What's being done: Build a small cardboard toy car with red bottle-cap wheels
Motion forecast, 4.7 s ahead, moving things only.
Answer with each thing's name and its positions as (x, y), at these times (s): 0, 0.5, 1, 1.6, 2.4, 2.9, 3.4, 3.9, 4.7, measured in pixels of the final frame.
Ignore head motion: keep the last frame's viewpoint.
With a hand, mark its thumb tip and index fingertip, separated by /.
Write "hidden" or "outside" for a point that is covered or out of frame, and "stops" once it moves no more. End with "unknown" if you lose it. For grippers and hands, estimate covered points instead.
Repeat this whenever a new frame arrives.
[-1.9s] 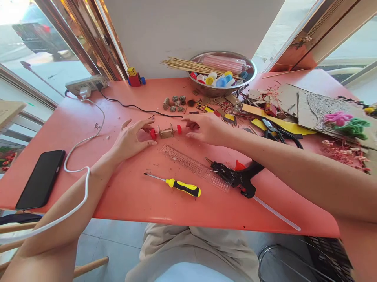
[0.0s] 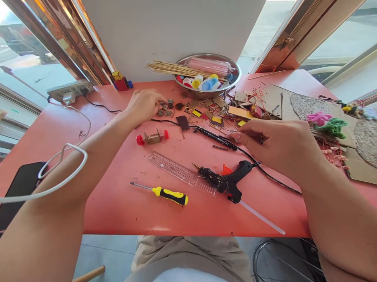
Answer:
black hot glue gun: (226, 180) (226, 180) (226, 180) (221, 177) (223, 158) (224, 159) (222, 158) (223, 159) (213, 170)
small round cardboard piece: hidden hidden hidden (137, 116) (164, 149) (164, 150) (165, 152) (162, 149) (162, 148)
left hand: (157, 107)/(165, 106) (164, 110)/(168, 110) (162, 110)/(167, 107) (131, 111)/(140, 114) (166, 154)/(165, 140) (170, 157)/(165, 142) (174, 160)/(165, 144) (169, 155)/(160, 142) (173, 156)/(158, 143)
right hand: (233, 132)/(239, 140) (251, 121)/(253, 130) (251, 129)/(249, 136) (240, 170)/(223, 174) (216, 178)/(198, 172) (217, 178)/(207, 179) (216, 176)/(210, 183) (210, 175)/(209, 182) (200, 176)/(212, 174)

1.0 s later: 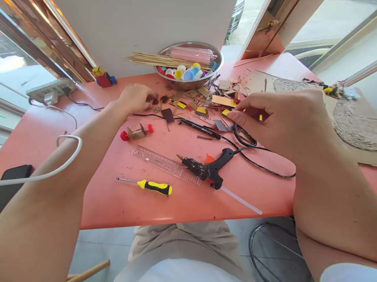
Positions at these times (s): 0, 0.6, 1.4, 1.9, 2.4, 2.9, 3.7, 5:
black hot glue gun: (207, 168) (206, 166) (195, 146) (194, 146) (194, 145) (195, 146) (190, 158) (187, 160)
small round cardboard piece: hidden (118, 111) (143, 142) (142, 142) (142, 144) (141, 141) (141, 141) (135, 136)
left hand: (148, 105)/(153, 101) (112, 106)/(121, 109) (144, 145)/(145, 133) (147, 148)/(145, 135) (149, 151)/(144, 137) (147, 147)/(141, 135) (150, 147)/(138, 136) (132, 136)/(133, 136)
right hand: (229, 116)/(229, 123) (225, 158)/(209, 163) (187, 164)/(180, 162) (185, 163)/(188, 167) (185, 162)/(191, 171) (182, 161)/(190, 171) (179, 165)/(193, 163) (187, 158)/(187, 155)

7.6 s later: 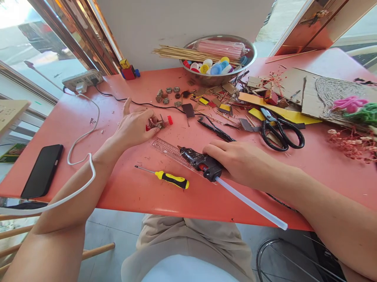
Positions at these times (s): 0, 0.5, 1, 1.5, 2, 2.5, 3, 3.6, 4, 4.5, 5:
black hot glue gun: (203, 163) (203, 164) (202, 163) (203, 163) (208, 159) (210, 159) (222, 158) stops
left hand: (157, 127)/(154, 126) (157, 126)/(155, 125) (158, 126)/(157, 121) (158, 126)/(158, 120) (158, 126)/(157, 119) (160, 123)/(157, 119) (158, 130)/(160, 120) (143, 131)/(143, 115) (143, 129)/(144, 114) (131, 120)/(129, 113) (134, 129)/(135, 128)
right hand: (205, 160)/(204, 161) (203, 160)/(203, 160) (204, 159)/(203, 159) (207, 160)/(205, 161) (214, 156)/(208, 155) (213, 156)/(206, 152) (235, 154)/(219, 154) (238, 157)/(215, 154) (225, 146)/(213, 142) (208, 125)/(202, 122) (226, 116)/(223, 123)

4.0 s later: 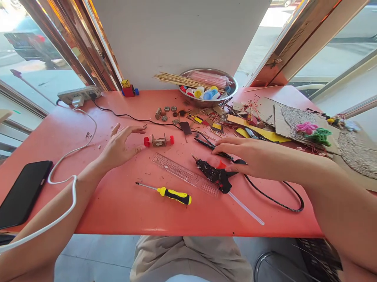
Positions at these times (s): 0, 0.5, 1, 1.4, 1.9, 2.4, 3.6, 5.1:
left hand: (143, 144)/(143, 130) (132, 136)/(130, 129) (136, 145)/(138, 144) (131, 128)/(125, 134) (115, 115)/(116, 126) (130, 128)/(121, 137) (133, 130)/(132, 132) (132, 128)/(129, 131)
right hand: (220, 161)/(209, 157) (204, 142)/(198, 139) (219, 135)/(217, 140) (215, 137)/(214, 143) (213, 136)/(213, 141) (218, 129)/(213, 131) (225, 125)/(221, 131) unknown

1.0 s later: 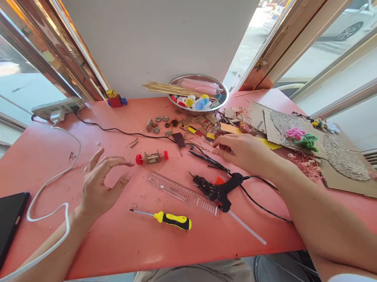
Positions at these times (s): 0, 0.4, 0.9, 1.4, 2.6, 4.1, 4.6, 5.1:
pink and green yarn flower: (302, 138) (302, 138) (302, 138) (302, 138) (302, 138) hidden hidden (374, 117)
cardboard sheet with grey pattern: (286, 126) (286, 126) (286, 126) (286, 126) (286, 126) (286, 126) (316, 126) (364, 125)
left hand: (127, 168)/(128, 166) (119, 150)/(113, 157) (99, 137)/(101, 148) (118, 148)/(109, 157) (122, 148)/(121, 151) (121, 148)/(118, 150) (123, 148)/(121, 151) (122, 147)/(123, 151)
right hand: (213, 146)/(212, 152) (209, 147)/(209, 153) (207, 147)/(207, 151) (212, 140)/(207, 141) (219, 135)/(215, 140) unknown

